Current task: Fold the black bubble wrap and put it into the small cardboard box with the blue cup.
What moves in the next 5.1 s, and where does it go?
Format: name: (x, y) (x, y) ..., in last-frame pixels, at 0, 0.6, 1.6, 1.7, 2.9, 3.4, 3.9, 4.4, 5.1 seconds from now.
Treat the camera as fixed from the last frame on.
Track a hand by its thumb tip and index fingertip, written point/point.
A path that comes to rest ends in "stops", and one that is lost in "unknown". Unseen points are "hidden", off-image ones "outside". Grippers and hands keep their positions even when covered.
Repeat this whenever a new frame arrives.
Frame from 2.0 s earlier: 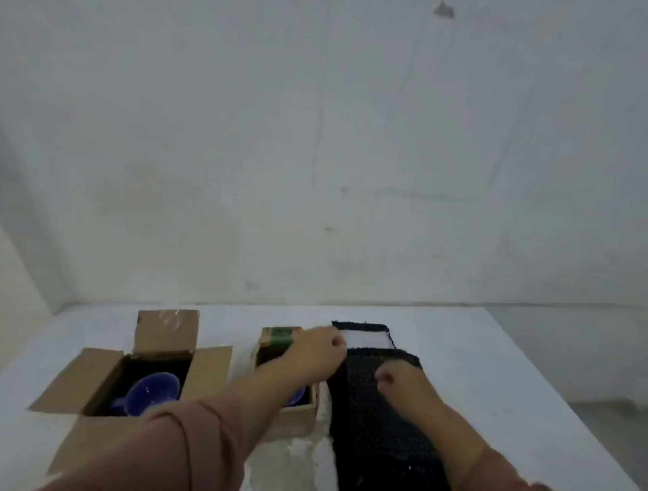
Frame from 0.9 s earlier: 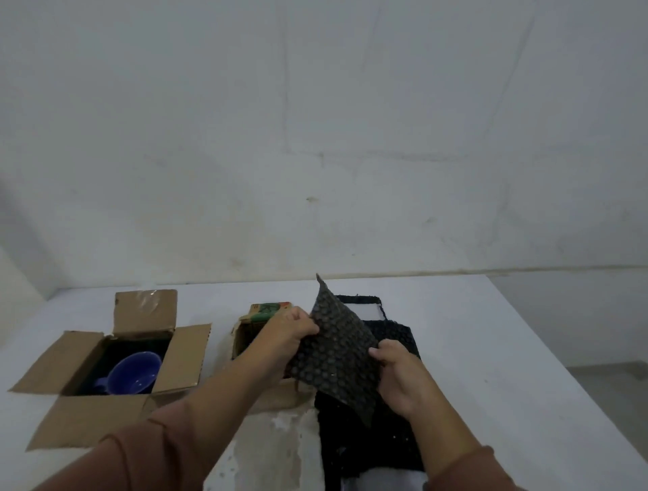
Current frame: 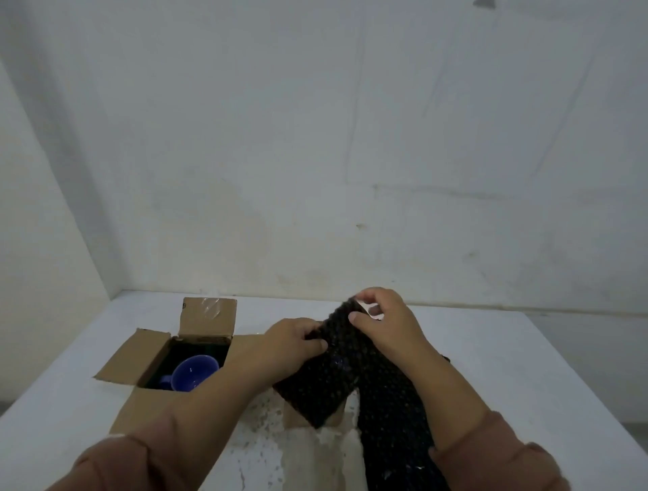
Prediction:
small black bubble wrap sheet: (329, 364) (317, 361) (318, 394) (318, 394) (317, 391) hidden hidden hidden hidden
larger black bubble wrap sheet: (397, 425) (397, 425) (397, 425) (397, 425) (397, 425) (397, 425) (418, 411) (427, 399) (358, 332)
left hand: (327, 337)/(332, 341) (306, 342)/(310, 334) (307, 386)/(304, 398) (306, 385)/(311, 392) (306, 394)/(319, 397) (339, 376)/(346, 376) (382, 418)/(377, 410) (409, 371)/(399, 376) (325, 315)/(313, 279)
right hand: (348, 315)/(349, 301) (344, 338)/(331, 342) (338, 379)/(337, 391) (337, 375)/(331, 387) (329, 388)/(335, 396) (384, 375)/(369, 369) (409, 443)/(404, 409) (435, 416)/(429, 395) (405, 329)/(395, 305)

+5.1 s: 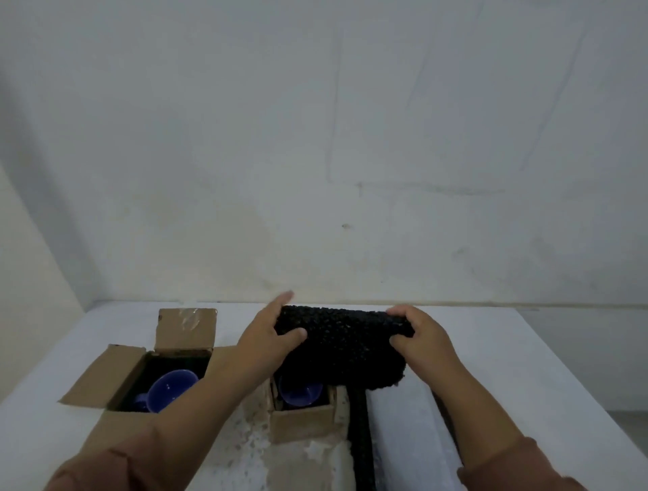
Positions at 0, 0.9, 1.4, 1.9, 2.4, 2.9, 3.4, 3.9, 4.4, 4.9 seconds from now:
larger black bubble wrap sheet: (342, 344) (269, 327) (271, 338) (284, 331) (297, 340) (295, 350) (293, 355) stops
left hand: (307, 326)/(294, 287) (253, 315)/(263, 303) (260, 339)/(269, 329) (246, 318)/(267, 323) (281, 342)/(279, 343) (281, 367)/(281, 353) (275, 363)/(280, 360) (275, 382)/(281, 360) (279, 379)/(284, 353) (379, 413)/(390, 398)
right hand: (393, 336)/(382, 312) (309, 324)/(298, 306) (304, 324)/(306, 313) (327, 326)/(309, 318) (321, 341)/(313, 329) (321, 395)/(319, 383) (314, 357)/(304, 350) (323, 391)/(315, 379) (317, 372)/(311, 362) (428, 425)/(424, 415)

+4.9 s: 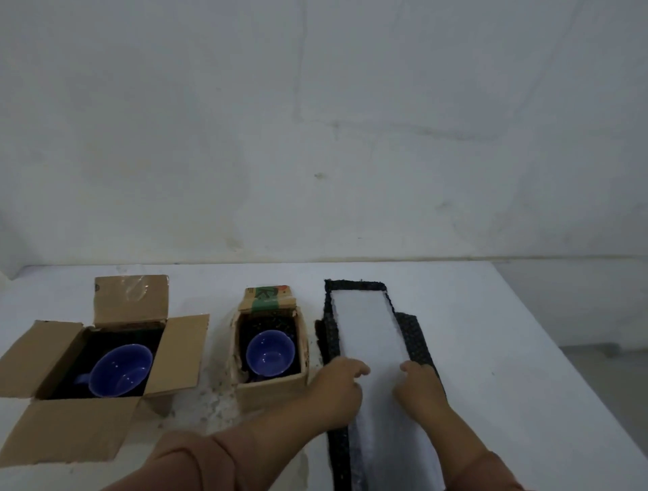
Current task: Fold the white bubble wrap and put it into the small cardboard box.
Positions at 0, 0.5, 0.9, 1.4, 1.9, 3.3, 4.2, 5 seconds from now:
white bubble wrap sheet: (380, 385) (383, 389) (393, 364) (328, 292) (261, 319) (262, 350) (266, 348) (266, 334)
left hand: (354, 380)/(366, 362) (368, 393)/(353, 379) (352, 330)/(338, 297) (297, 261)/(284, 216) (246, 288)/(258, 272) (245, 353)/(239, 318) (245, 359)/(247, 332) (281, 359)/(295, 327)
right hand: (403, 384)/(399, 374) (398, 387)/(408, 388) (405, 319)/(416, 314) (365, 232)/(365, 227) (297, 238)/(318, 203) (293, 349)/(279, 334) (296, 358)/(274, 319) (349, 383)/(364, 381)

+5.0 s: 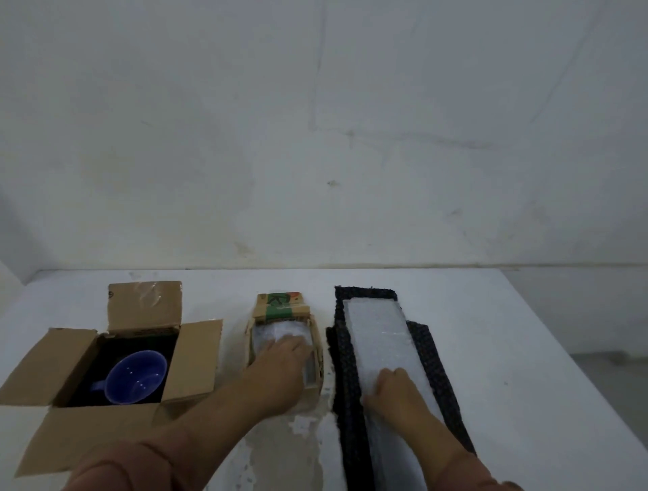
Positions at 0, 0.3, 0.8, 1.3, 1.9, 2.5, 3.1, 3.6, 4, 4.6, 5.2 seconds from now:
white bubble wrap sheet: (282, 342) (285, 342) (281, 357) (274, 384) (274, 384) (274, 384) hidden hidden hidden hidden hidden
white bubble wrap sheet: (390, 375) (390, 380) (346, 354) (317, 327) (302, 297) (287, 341) (276, 353) (277, 355) (273, 354) (280, 353) (282, 372)
white bubble wrap sheet: hidden hidden (393, 432) (393, 432) (393, 432) (393, 432) (393, 432) (393, 432) (393, 432) (393, 432) (405, 389)
left hand: (296, 367)/(309, 335) (309, 362)/(317, 351) (336, 311)/(347, 313) (288, 278)/(292, 249) (283, 285)/(293, 272) (279, 312)/(291, 308) (261, 340)/(249, 307) (274, 356)/(277, 330) (263, 369)/(265, 336) (262, 369)/(275, 325) (331, 368)/(342, 343)
right hand: (363, 392)/(378, 390) (391, 385)/(391, 396) (350, 321)/(350, 312) (347, 280)/(336, 260) (323, 287)/(320, 272) (347, 318)/(311, 313) (321, 338)/(298, 331) (309, 344)/(298, 327) (302, 370)/(296, 324) (327, 349)/(321, 323) (383, 395)/(377, 401)

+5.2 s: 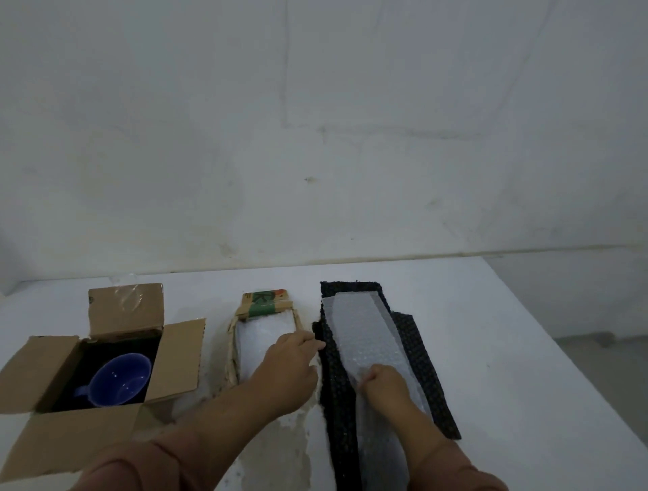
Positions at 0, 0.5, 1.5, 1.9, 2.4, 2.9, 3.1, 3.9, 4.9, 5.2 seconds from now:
white bubble wrap sheet: (372, 370) (341, 380) hidden (164, 308) (199, 337) (223, 339) (229, 342) (242, 344) (254, 353) (254, 353)
white bubble wrap sheet: hidden (348, 343) (348, 343) (348, 343) (348, 343) (348, 343) (348, 343) (348, 343) (348, 343) (372, 362)
left hand: (313, 359)/(324, 335) (337, 313)/(351, 325) (243, 242)/(234, 232) (253, 285)/(266, 272) (255, 308)/(269, 306) (244, 341)/(238, 304) (242, 344)/(238, 290) (240, 368)/(248, 329) (284, 361)/(289, 324) (306, 363)/(294, 328)
right hand: (368, 384)/(362, 390) (335, 331)/(333, 335) (305, 236)/(313, 235) (299, 292)/(290, 274) (313, 308)/(298, 306) (298, 339)/(284, 327) (285, 341)/(275, 332) (294, 354)/(275, 316) (342, 393)/(354, 385) (365, 384)/(363, 383)

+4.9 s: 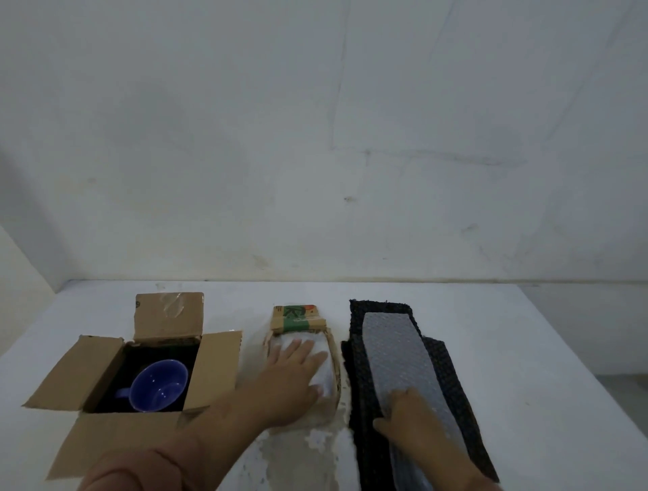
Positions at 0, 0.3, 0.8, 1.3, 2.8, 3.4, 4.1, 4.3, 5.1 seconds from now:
white bubble wrap sheet: (405, 385) (422, 394) (359, 375) (317, 347) (304, 353) (290, 360) (290, 363) (289, 363) (282, 355)
left hand: (318, 380)/(324, 342) (343, 385)/(328, 347) (356, 310)/(365, 319) (305, 297)/(293, 255) (296, 342)/(304, 321) (281, 354)/(268, 302) (276, 382)/(287, 341) (276, 381)/(291, 334) (302, 378)/(298, 335)
right hand: (373, 419)/(385, 411) (398, 411)/(394, 409) (349, 327)/(343, 321) (349, 301)/(358, 254) (355, 340)/(326, 325) (329, 358)/(318, 344) (324, 390)/(310, 329) (321, 378)/(307, 329) (290, 382)/(300, 337)

